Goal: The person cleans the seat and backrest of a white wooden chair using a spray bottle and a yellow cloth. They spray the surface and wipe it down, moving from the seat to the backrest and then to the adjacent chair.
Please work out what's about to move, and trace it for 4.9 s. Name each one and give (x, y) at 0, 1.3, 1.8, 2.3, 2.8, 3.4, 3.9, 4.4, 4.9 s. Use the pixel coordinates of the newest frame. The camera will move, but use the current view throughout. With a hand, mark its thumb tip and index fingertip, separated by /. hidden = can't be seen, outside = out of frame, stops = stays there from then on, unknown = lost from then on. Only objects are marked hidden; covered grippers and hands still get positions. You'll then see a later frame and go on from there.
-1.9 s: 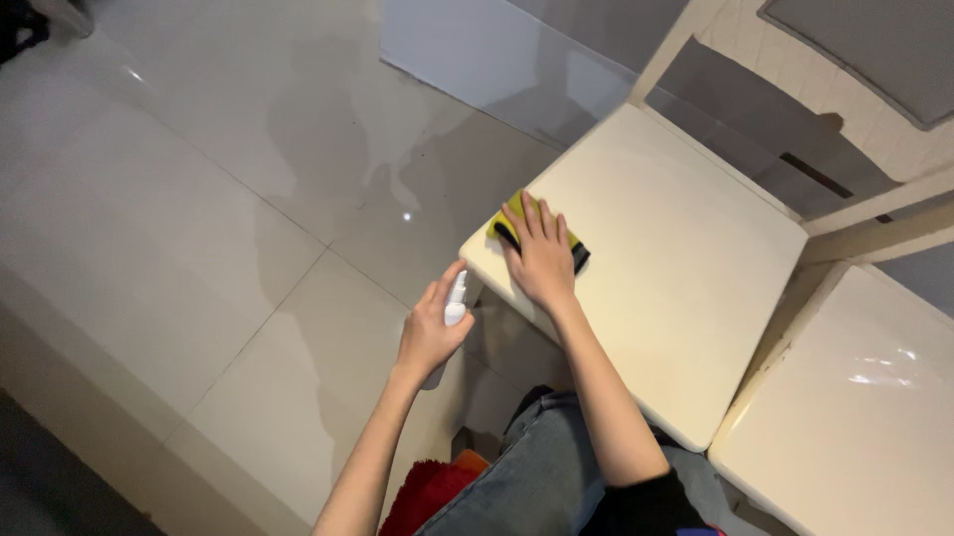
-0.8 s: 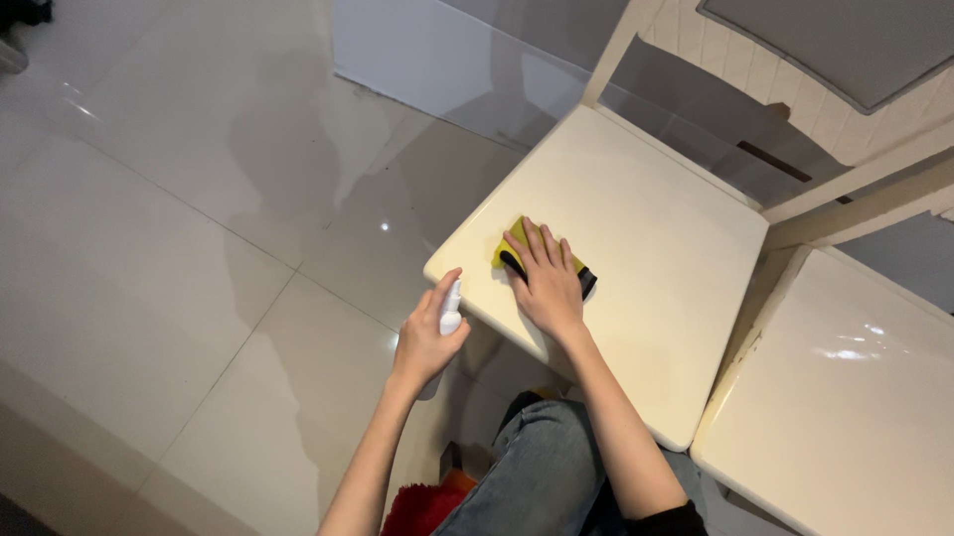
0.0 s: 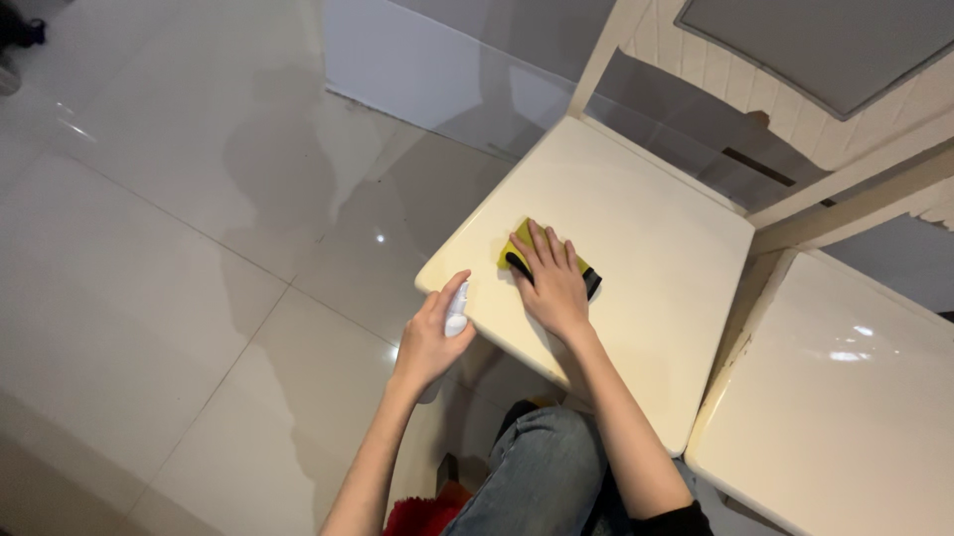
white spray bottle: (447, 338) (474, 331) (484, 339) (493, 334) (507, 332) (506, 330) (517, 324) (543, 306) (565, 295)
yellow cloth with black edge: (546, 261) (579, 209) (593, 253) (606, 216) (610, 251) (619, 229) (634, 224) (643, 252) (655, 221)
left hand: (472, 322)/(464, 270) (491, 327)/(494, 270) (505, 334)/(506, 275) (511, 329)/(516, 271) (526, 329)/(532, 270) (525, 328)/(531, 269) (535, 320)/(544, 262) (565, 300)/(576, 238) (589, 291)/(604, 228)
right hand: (514, 272)/(514, 234) (547, 211)/(552, 178) (560, 261)/(564, 225) (575, 219)/(579, 184) (577, 256)/(581, 221) (586, 231)/(593, 198) (601, 225)/(608, 192) (608, 256)/(617, 221) (622, 219)/(632, 188)

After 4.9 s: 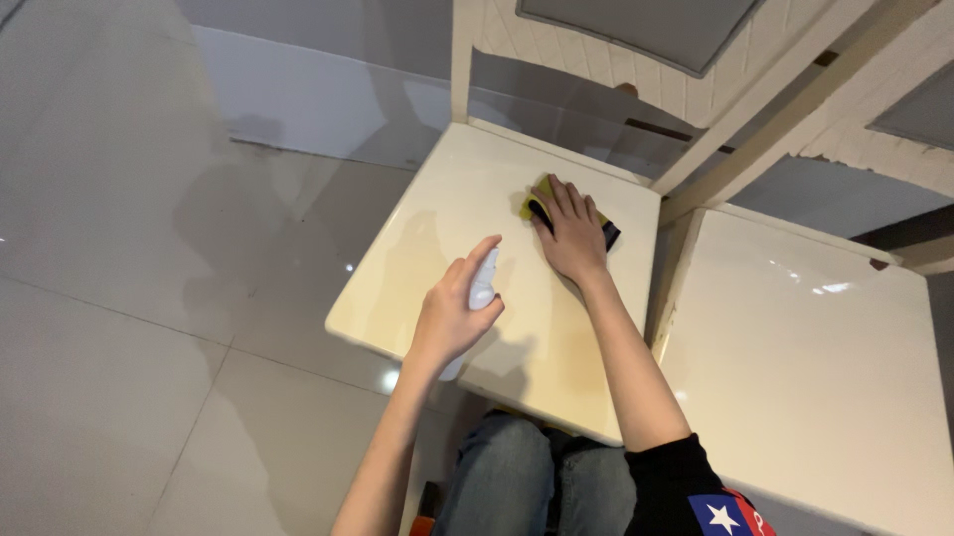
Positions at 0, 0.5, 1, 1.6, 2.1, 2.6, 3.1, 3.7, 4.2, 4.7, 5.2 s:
white spray bottle: (473, 310) (481, 310) (489, 305) (511, 307) (515, 303) (524, 304) (525, 307) (531, 304) (540, 314) (559, 320) (603, 304)
yellow cloth with black edge: (566, 216) (568, 248) (578, 219) (587, 232) (600, 233) (606, 225) (613, 248) (624, 216) (630, 221) (636, 227) (758, 290)
left hand: (497, 301)/(495, 237) (504, 299)/(504, 234) (511, 295)/(511, 230) (532, 297)/(534, 230) (538, 293)/(541, 225) (546, 297)/(550, 229) (547, 298)/(551, 231) (553, 299)/(559, 233) (564, 307)/(571, 242) (580, 315)/(596, 250) (623, 304)/(652, 243)
right hand: (534, 221)/(538, 189) (535, 257)/(537, 223) (546, 223)/(551, 191) (557, 236)/(562, 203) (567, 237)/(572, 206) (575, 228)/(581, 196) (583, 252)/(591, 219) (600, 217)/(615, 187) (613, 232)/(630, 201) (624, 235)/(636, 209) (759, 280)/(774, 248)

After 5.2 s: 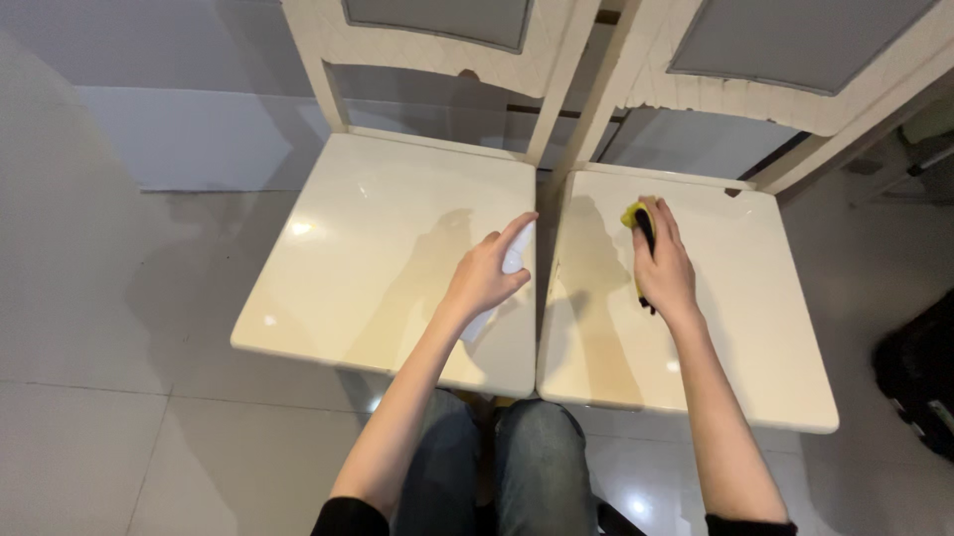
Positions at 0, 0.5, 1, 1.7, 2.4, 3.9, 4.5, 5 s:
white spray bottle: (502, 277) (499, 278) (497, 280) (494, 279) (456, 289) (401, 344) (391, 348) (384, 347)
yellow cloth with black edge: (641, 238) (677, 293) (671, 296) (638, 286) (630, 266) (527, 256) (511, 256) (492, 235)
left hand: (522, 274)/(533, 213) (516, 270)/(524, 221) (514, 269)/(521, 224) (513, 270)/(520, 224) (479, 280)/(484, 226) (425, 330)/(414, 275) (415, 331)/(400, 277) (406, 330)/(390, 278)
right hand: (639, 230)/(647, 198) (673, 289)/(680, 259) (667, 294)/(673, 264) (632, 287)/(639, 254) (624, 271)/(629, 237) (496, 257)/(501, 225) (475, 259)/(482, 226) (460, 238)/(464, 207)

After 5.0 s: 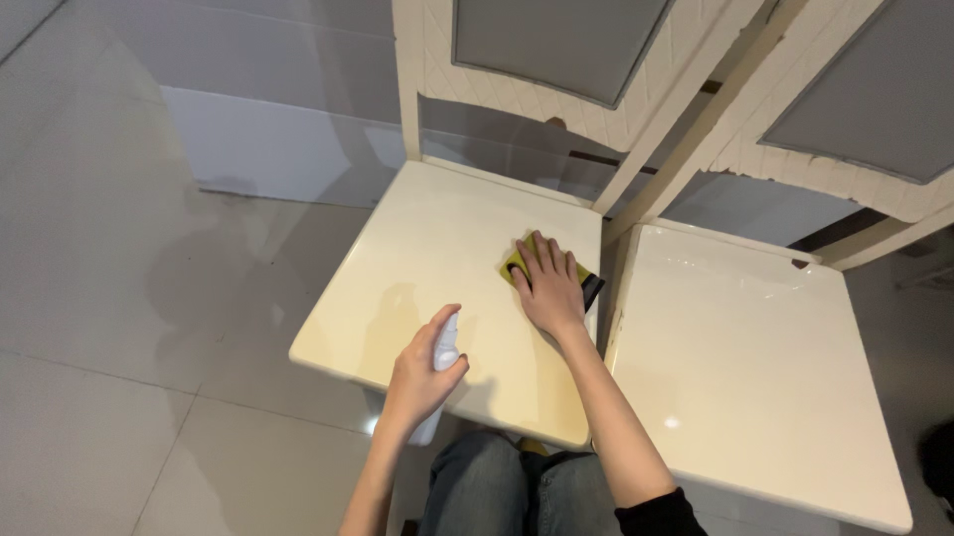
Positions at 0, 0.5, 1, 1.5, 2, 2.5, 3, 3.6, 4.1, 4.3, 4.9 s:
white spray bottle: (440, 374) (426, 374) (412, 367) (410, 365) (406, 367) (398, 366) (387, 371) (383, 371) (380, 361) (375, 360) (368, 351)
yellow cloth with black edge: (547, 271) (524, 304) (511, 275) (500, 282) (485, 308) (467, 264) (455, 300) (442, 300) (417, 255) (419, 279) (413, 258)
left hand: (463, 359)/(453, 305) (448, 358)/(439, 304) (436, 352)/(423, 298) (431, 349)/(420, 298) (428, 347)/(415, 296) (419, 350)/(404, 298) (411, 351)/(395, 299) (407, 347)/(386, 298) (403, 340)/(384, 289) (400, 339)/(380, 288) (390, 329)/(370, 279)
right hand: (515, 271)/(521, 241) (489, 310)/(491, 274) (477, 280)/(482, 246) (466, 287)/(467, 254) (450, 324)/(447, 286) (435, 276)/(434, 243) (419, 315)/(413, 281) (403, 319)/(396, 286) (379, 265)/(378, 236) (395, 300)/(376, 262) (376, 271)/(374, 243)

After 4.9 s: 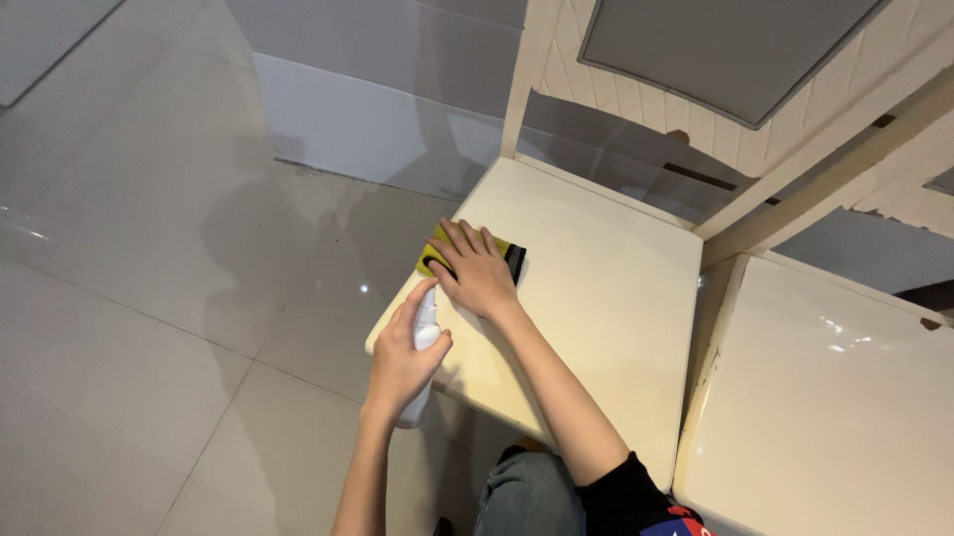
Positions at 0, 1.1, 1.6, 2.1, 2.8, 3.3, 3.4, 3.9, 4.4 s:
white spray bottle: (423, 354) (418, 335) (417, 333) (448, 262) (475, 176) (478, 183) (477, 183) (477, 185) (459, 198)
yellow cloth with black edge: (470, 256) (511, 265) (517, 247) (531, 254) (533, 258) (557, 283) stops
left hand: (447, 333)/(431, 279) (440, 315)/(428, 260) (439, 314)/(429, 260) (475, 249)/(468, 184) (495, 162)/(491, 104) (497, 168)/(493, 116) (497, 169)/(491, 114) (497, 170)/(492, 120) (479, 178)/(464, 122)
right hand: (432, 267)/(431, 237) (476, 277)/(472, 247) (482, 255)/(481, 224) (495, 258)/(496, 228) (495, 269)/(500, 232) (515, 297)/(522, 259) (516, 298)/(522, 261) (514, 298)/(520, 260) (519, 289)/(521, 253)

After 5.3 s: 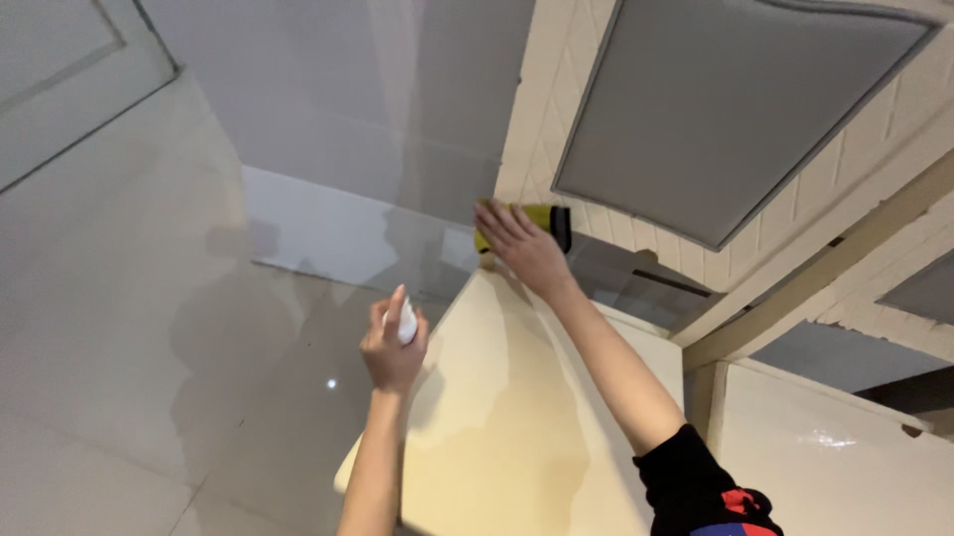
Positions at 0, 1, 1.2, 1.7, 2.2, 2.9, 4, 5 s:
white spray bottle: (404, 328) (393, 321) (430, 325) (442, 314) stops
yellow cloth with black edge: (522, 228) (513, 232) (515, 231) (510, 224) (506, 238) (500, 242) (523, 184) (518, 218)
left hand: (417, 309)/(400, 287) (415, 306)/(385, 279) (459, 301)/(448, 247) (471, 294)/(462, 242) stops
right hand: (501, 247)/(478, 214) (490, 259)/(469, 228) (496, 255)/(469, 229) (492, 251)/(468, 223) (482, 271)/(463, 241) (480, 270)/(462, 235) (511, 200)/(482, 160) (504, 232)/(473, 205)

